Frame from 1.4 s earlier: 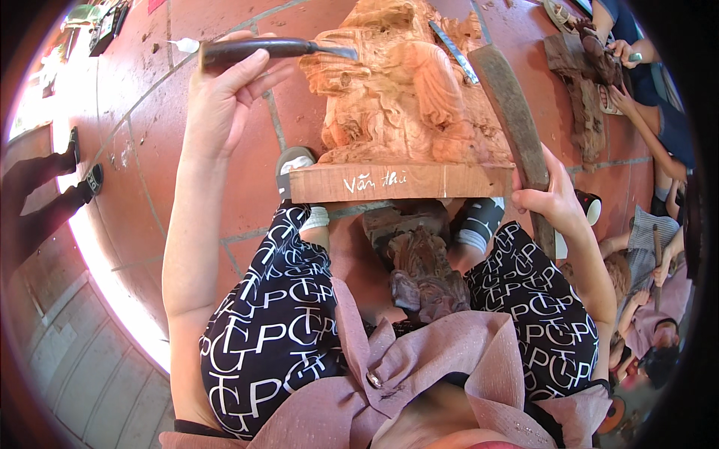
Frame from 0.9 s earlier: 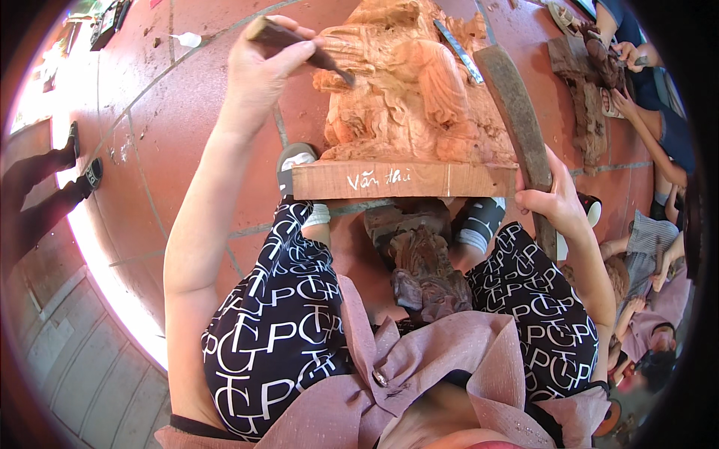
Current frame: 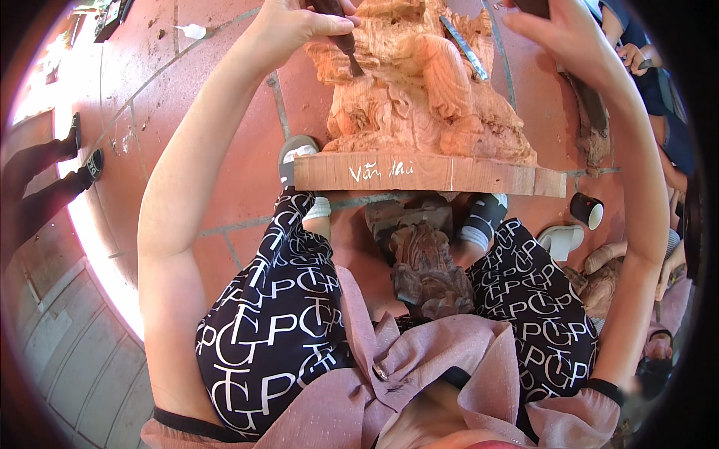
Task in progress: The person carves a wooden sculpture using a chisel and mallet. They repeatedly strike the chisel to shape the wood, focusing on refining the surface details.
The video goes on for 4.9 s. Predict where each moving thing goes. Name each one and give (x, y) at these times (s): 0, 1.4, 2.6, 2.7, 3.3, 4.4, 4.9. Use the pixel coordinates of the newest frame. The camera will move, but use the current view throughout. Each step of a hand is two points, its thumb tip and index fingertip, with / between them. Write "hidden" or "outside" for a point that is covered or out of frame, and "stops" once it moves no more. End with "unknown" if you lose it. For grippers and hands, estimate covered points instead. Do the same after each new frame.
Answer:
dark-handled chisel: (339, 29) (324, 45) (341, 41) (341, 42) (327, 36) (341, 29) (337, 27)
long curved wooden mallet: (532, 7) hidden outside outside (492, 0) outside outside
left hand: (351, 24)/outside (329, 34)/(315, 12) (349, 30)/(342, 4) (349, 30)/(342, 4) (332, 22)/outside (354, 39)/(348, 8) (350, 42)/(344, 13)
right hand: (522, 26)/outside outside (485, 6)/outside (485, 5)/outside (450, 4)/outside (497, 4)/outside (478, 2)/outside

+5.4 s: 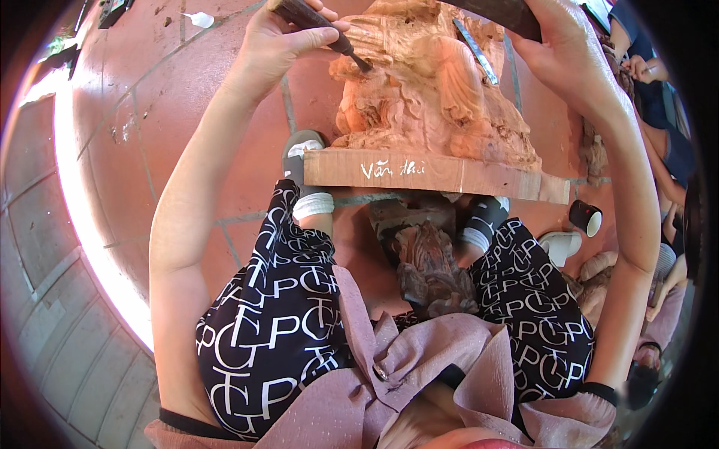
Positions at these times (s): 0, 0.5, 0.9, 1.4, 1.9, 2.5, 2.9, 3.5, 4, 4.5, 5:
dark-handled chisel: (322, 29) (358, 16) (339, 23) (324, 32) (289, 39) (299, 55) (302, 65) (291, 64) (336, 64) (323, 130) (352, 137)
long curved wooden mallet: (508, 13) hidden hidden hidden (496, 71) (498, 93) (493, 97) (496, 103) (497, 104) (503, 113) (508, 119)
left hand: (330, 33)/(319, 9) (357, 38)/(351, 8) (352, 37)/(345, 6) (337, 46)/(325, 16) (296, 42)/(291, 21) (295, 59)/(285, 40) (291, 69)/(282, 50) (293, 69)/(282, 50) (355, 85)/(361, 66) (335, 122)/(344, 121) (357, 136)/(374, 129)
right hand: (508, 20)/outside outside outside outside (490, 104)/(475, 31) (515, 151)/(503, 78) (511, 154)/(497, 80) (514, 163)/(502, 90) (519, 170)/(510, 95) (518, 175)/(516, 106) (522, 180)/(525, 110)

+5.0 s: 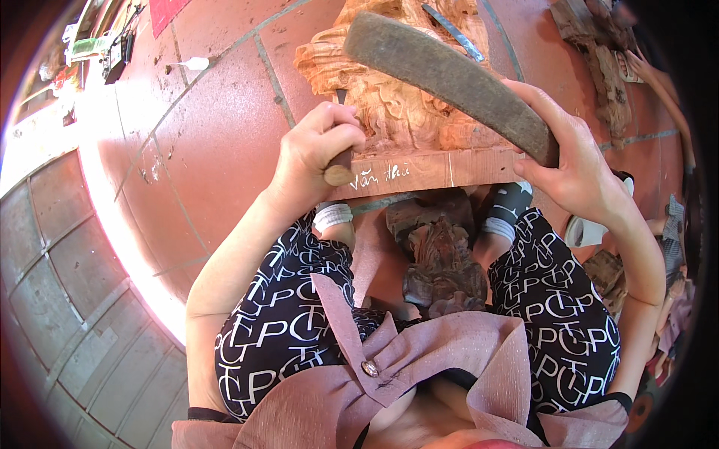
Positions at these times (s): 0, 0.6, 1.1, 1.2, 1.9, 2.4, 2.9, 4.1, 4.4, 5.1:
dark-handled chisel: (339, 153) (328, 151) (325, 151) (322, 150) (315, 138) (273, 118) (272, 120) (333, 153) (338, 153) (238, 106)
long curved wooden mallet: (483, 99) (480, 99) (466, 80) (462, 81) (445, 65) (433, 61) (434, 59) (500, 91) (499, 112) (502, 125)
left hand: (345, 149)/(356, 141) (338, 145)/(346, 140) (337, 141)/(344, 140) (338, 140)/(340, 140) (333, 125)/(337, 116) (321, 113)/(318, 94) (307, 122)/(302, 112) (342, 141)/(347, 143) (346, 146)/(351, 146) (274, 106)/(261, 95)
right hand: (517, 162)/(498, 83) (522, 162)/(496, 83) (524, 132)/(495, 53) (525, 127)/(491, 49) (484, 64)/(441, 23) (489, 81)/(453, 14) (503, 86)/(459, 14) (511, 158)/(498, 73) (509, 177)/(497, 108) (506, 180)/(493, 126)

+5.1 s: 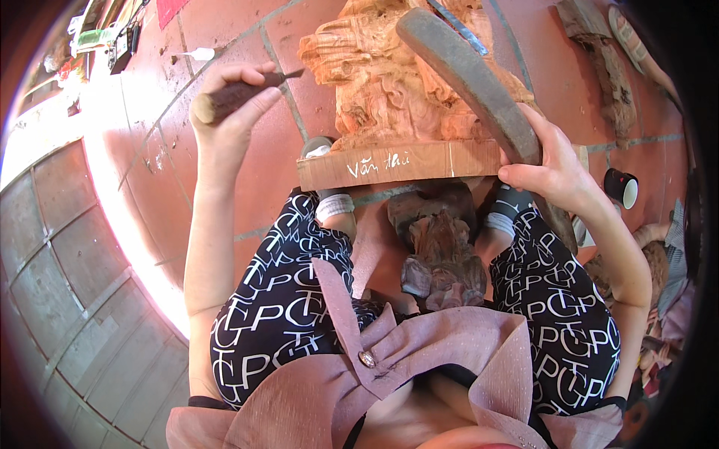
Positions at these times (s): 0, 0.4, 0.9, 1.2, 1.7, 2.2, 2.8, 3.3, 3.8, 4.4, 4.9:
dark-handled chisel: (243, 93) (289, 114) (271, 110) (277, 91) (284, 73) (280, 80) (300, 88) (294, 77) (299, 88) (289, 83) (292, 47)
long curved wooden mallet: (506, 118) (502, 110) (501, 105) (504, 104) (502, 102) (445, 40) (333, 31) (327, 7) (327, 29) (324, 41) outside
left hand: (278, 94)/(265, 83) (314, 120)/(308, 109) (293, 117)/(280, 105) (288, 97)/(273, 80) (299, 87)/(281, 72) (303, 90)/(285, 77) (325, 95)/(304, 84) (323, 89)/(308, 77) (315, 99)/(300, 86) (316, 87)/(303, 77) (308, 59)/(297, 40)
right hand: (508, 172)/(496, 119) (509, 172)/(498, 126) (509, 169)/(499, 127) (509, 168)/(500, 120) (510, 167)/(499, 119) (498, 104)/(438, 7) (393, 20)/outside (332, 6)/(219, 1) (395, 18)/outside (412, 39)/outside outside

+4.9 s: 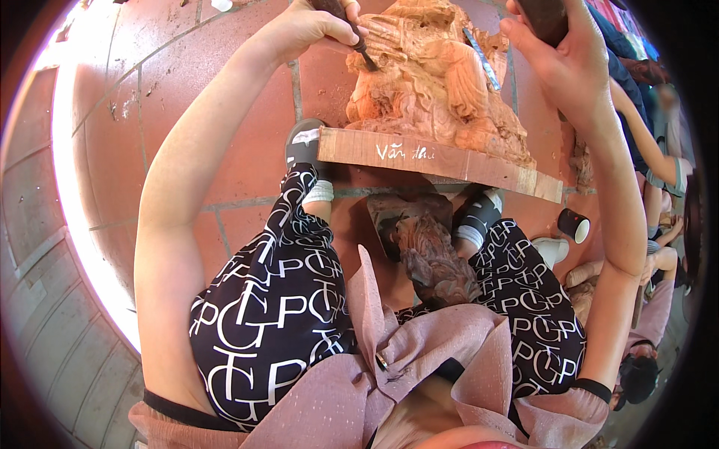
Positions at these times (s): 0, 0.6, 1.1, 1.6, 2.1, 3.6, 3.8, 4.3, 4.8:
dark-handled chisel: (342, 21) (358, 39) (354, 26) (371, 21) (357, 37) (309, 70) (306, 64) (299, 77) (320, 63)
long curved wooden mallet: (544, 16) (453, 18) (494, 25) (520, 22) (507, 61) (526, 127) (529, 125) (514, 90) (379, 23)
left hand: (351, 38)/(351, 16) (365, 58)/(370, 41) (364, 54)/(376, 31) (382, 55)/(389, 38) (372, 60)/(377, 31) (330, 84)/(327, 68) (326, 85)/(327, 69) (319, 84)/(310, 68) (340, 75)/(330, 59)
right hand: (506, 11)/outside (502, 45)/outside (507, 41)/outside (528, 43)/outside (529, 109)/(515, 45) (514, 170)/(517, 143) (514, 166)/(520, 146) (517, 205)/(522, 102) (452, 96)/outside

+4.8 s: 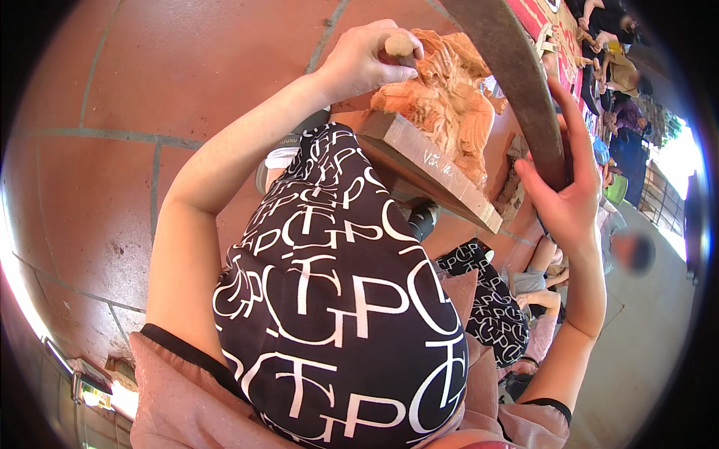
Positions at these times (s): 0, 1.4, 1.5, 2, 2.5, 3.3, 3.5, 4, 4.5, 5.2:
dark-handled chisel: (401, 52) (394, 52) (397, 56) (396, 43) (405, 45) (408, 66) (402, 55) (381, 24) (375, 49) (371, 46)
long curved wooden mallet: (530, 99) (498, 81) (498, 82) (492, 71) (495, 66) (482, 71) (482, 68) (531, 82) (498, 90) (483, 56)
left hand: (409, 72)/(414, 56) (406, 73)/(410, 64) (412, 79)/(415, 68) (420, 60)/(428, 37) (402, 73)/(415, 61) (410, 62)/(424, 35) (404, 64)/(419, 45) (386, 47)/(390, 31) (376, 56)/(381, 37) (366, 55)/(382, 33)
right hand: (532, 160)/(555, 84) (540, 139)/(532, 77) (542, 140)/(534, 79) (531, 121)/(527, 66) (540, 120)/(527, 58) (535, 124)/(512, 62) (532, 118)/(512, 58) (531, 117)/(551, 63) (527, 138)/(534, 77) (506, 96)/(496, 29)

